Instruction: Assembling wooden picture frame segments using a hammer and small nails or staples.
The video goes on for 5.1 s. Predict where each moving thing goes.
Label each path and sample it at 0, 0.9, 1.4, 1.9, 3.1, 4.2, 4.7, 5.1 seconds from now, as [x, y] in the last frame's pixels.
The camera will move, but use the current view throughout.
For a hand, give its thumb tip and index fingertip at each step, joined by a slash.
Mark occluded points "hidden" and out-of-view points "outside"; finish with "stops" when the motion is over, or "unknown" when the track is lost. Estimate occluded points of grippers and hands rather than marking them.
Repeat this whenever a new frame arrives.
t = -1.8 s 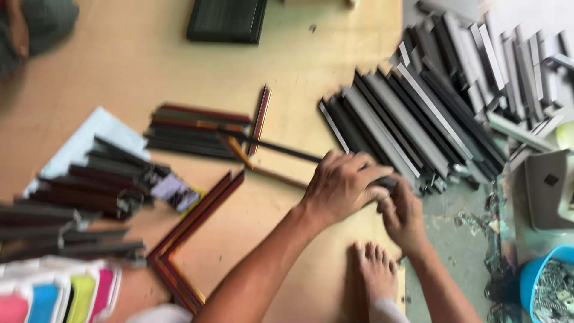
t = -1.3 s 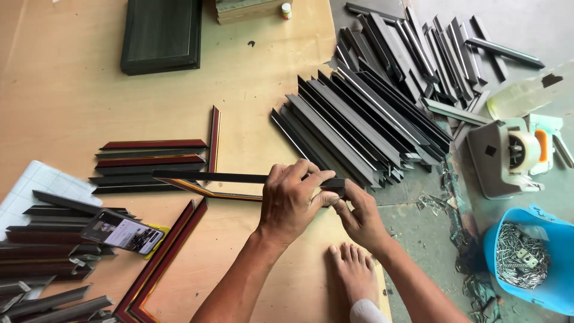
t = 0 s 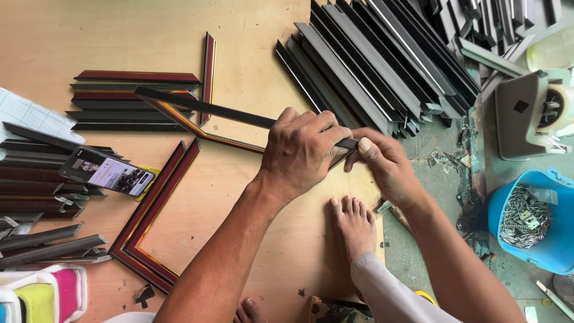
wooden-handled hammer: [397, 215] [397, 215] [397, 215] [397, 215] [397, 215] [397, 215] [397, 215] [398, 229]
left hand: [345, 149]/[346, 133] [364, 151]/[325, 138] [365, 146]/[326, 138] [365, 145]/[327, 137] [357, 142]/[321, 145] [346, 140]/[318, 147] [358, 147]/[316, 147] [350, 144]/[317, 147]
right hand: [363, 142]/[345, 140] [354, 144]/[356, 133] [343, 151]/[354, 135] [368, 168]/[364, 149] [475, 182]/[484, 162] [351, 143]/[346, 139] [355, 161]/[364, 115] [402, 248]/[416, 231]

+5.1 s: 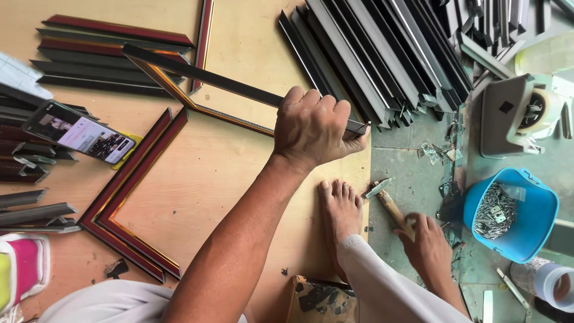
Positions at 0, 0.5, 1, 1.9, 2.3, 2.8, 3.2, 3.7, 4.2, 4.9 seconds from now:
maroon and gold rectangular picture frame: [244, 104] [249, 104] [246, 110] [248, 97] [249, 99] [256, 104] [265, 79] [284, 84] [285, 100] [279, 118]
wooden-handled hammer: [396, 214] [547, 189] [519, 159] outside [442, 154] [459, 175] [424, 232] [431, 238] stops
left hand: [368, 125]/[331, 126] [375, 126]/[335, 123] [367, 123]/[329, 123] [375, 113]/[338, 101] [377, 119]/[335, 108] [372, 123]/[340, 109] [360, 124]/[365, 72] [377, 101]/[385, 92] [381, 107]/[394, 104] [374, 134]/[387, 128]
right hand: [395, 231]/[410, 215] [483, 211]/[503, 184] [527, 212]/[529, 175] [524, 212]/[511, 198] [454, 189]/[453, 145] [451, 216]/[464, 191] [442, 252]/[449, 239] [489, 221]/[493, 216] [520, 228]/[526, 223] [423, 133]/[420, 131]

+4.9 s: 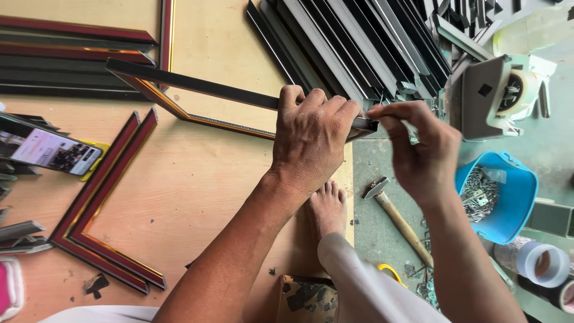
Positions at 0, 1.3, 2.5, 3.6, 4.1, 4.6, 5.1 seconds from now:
maroon and gold rectangular picture frame: [242, 108] [246, 102] [237, 110] [232, 93] [230, 96] [226, 115] [177, 198]
wooden-handled hammer: [399, 223] [399, 223] [459, 125] [406, 119] [402, 120] [433, 147] [365, 210]
left hand: [341, 117]/[353, 111] [377, 137]/[332, 124] [368, 116]/[326, 117] [368, 120]/[322, 110] [366, 118]/[324, 113] [368, 113]/[328, 113] [382, 25]/[355, 2]
right hand: [387, 113]/[385, 110] [372, 131]/[395, 81] [496, 183]/[493, 159] [460, 164]/[446, 135] [439, 157]/[434, 119] [435, 182]/[442, 159] [323, 186]/[328, 163]

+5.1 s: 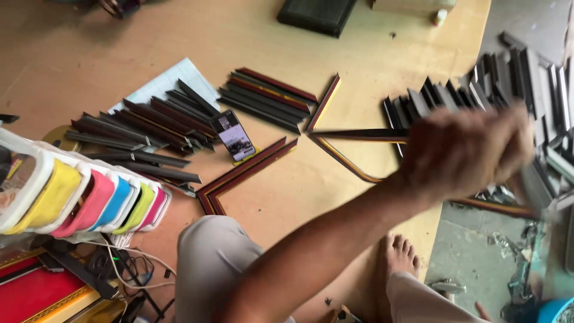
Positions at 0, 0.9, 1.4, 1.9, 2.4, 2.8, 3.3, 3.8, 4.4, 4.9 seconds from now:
maroon and gold rectangular picture frame: [422, 166] [420, 182] outside outside outside outside hidden hidden hidden hidden
L-shaped maroon and gold frame half: [233, 172] [233, 172] [233, 172] [233, 172] [233, 172] [233, 172] [233, 172] [203, 175] [257, 150] [200, 19]
L-shaped maroon and gold frame half: [245, 174] [245, 174] [245, 174] [245, 174] [245, 174] [245, 174] [245, 174] [216, 193] [305, 208] [421, 200]
left hand: [522, 139]/[504, 126] [433, 211]/[425, 207] [420, 253]/[416, 234] [402, 265]/[402, 243] [337, 268]/[342, 248] [343, 245]/[351, 229] [311, 204]/[314, 182] [165, 226]/[145, 203] [242, 143]/[268, 135] [198, 68]/[189, 54]
right hand: [408, 258]/[419, 240] [424, 232]/[419, 220] outside outside outside outside [387, 268]/[389, 252] [415, 235]/[414, 216] [311, 172]/[315, 114] [365, 257]/[358, 222]

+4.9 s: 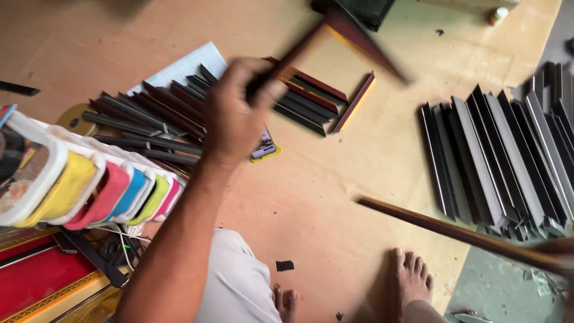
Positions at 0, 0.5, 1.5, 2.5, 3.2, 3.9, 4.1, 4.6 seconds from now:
L-shaped maroon and gold frame half: [309, 40] [380, 71] [358, 163] [355, 164] [346, 147] [348, 147] [340, 143] [341, 144]
L-shaped maroon and gold frame half: [475, 239] [364, 219] [364, 190] [365, 190] [349, 177] [348, 177] [343, 177] [343, 179]
left hand: [286, 90]/[278, 74] [294, 58]/[303, 91] [280, 104]/[295, 127] [284, 106]/[297, 129] [431, 208]/[440, 191] [438, 204]/[443, 191] [434, 201]/[438, 190] [430, 202]/[439, 191]
right hand: [404, 293]/[399, 252] [425, 243]/[430, 237] [441, 222]/[452, 203] [442, 224]/[449, 211] [454, 207]/[443, 200] [455, 196]/[450, 184] [449, 195]/[450, 182] [459, 197]/[450, 186]

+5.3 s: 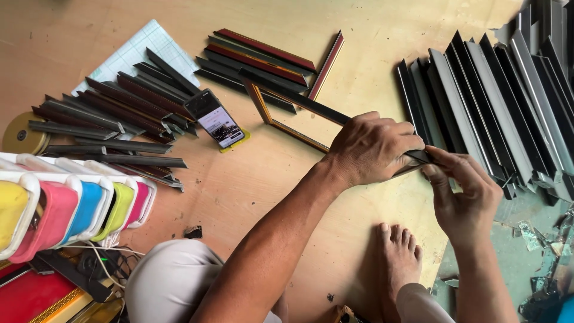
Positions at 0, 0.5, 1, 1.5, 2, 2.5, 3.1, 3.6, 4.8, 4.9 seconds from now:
L-shaped maroon and gold frame half: [312, 106] [310, 97] [308, 97] [304, 99] [301, 102] [305, 103] [305, 106] [304, 106] [301, 105] [300, 101]
left hand: [410, 160]/[416, 146] [422, 175]/[393, 139] [438, 157]/[393, 142] [429, 157]/[386, 143] [426, 152]/[386, 146] [426, 155]/[387, 145] [424, 158]/[387, 148] [425, 159]/[387, 149] [434, 155]/[391, 149] [433, 157]/[392, 148]
right hand: [432, 157]/[432, 146] [428, 152]/[432, 139] [415, 155]/[425, 138] [400, 158]/[411, 145] outside outside outside [497, 196]/[501, 186] [433, 149]/[430, 145] [430, 148]/[428, 145]

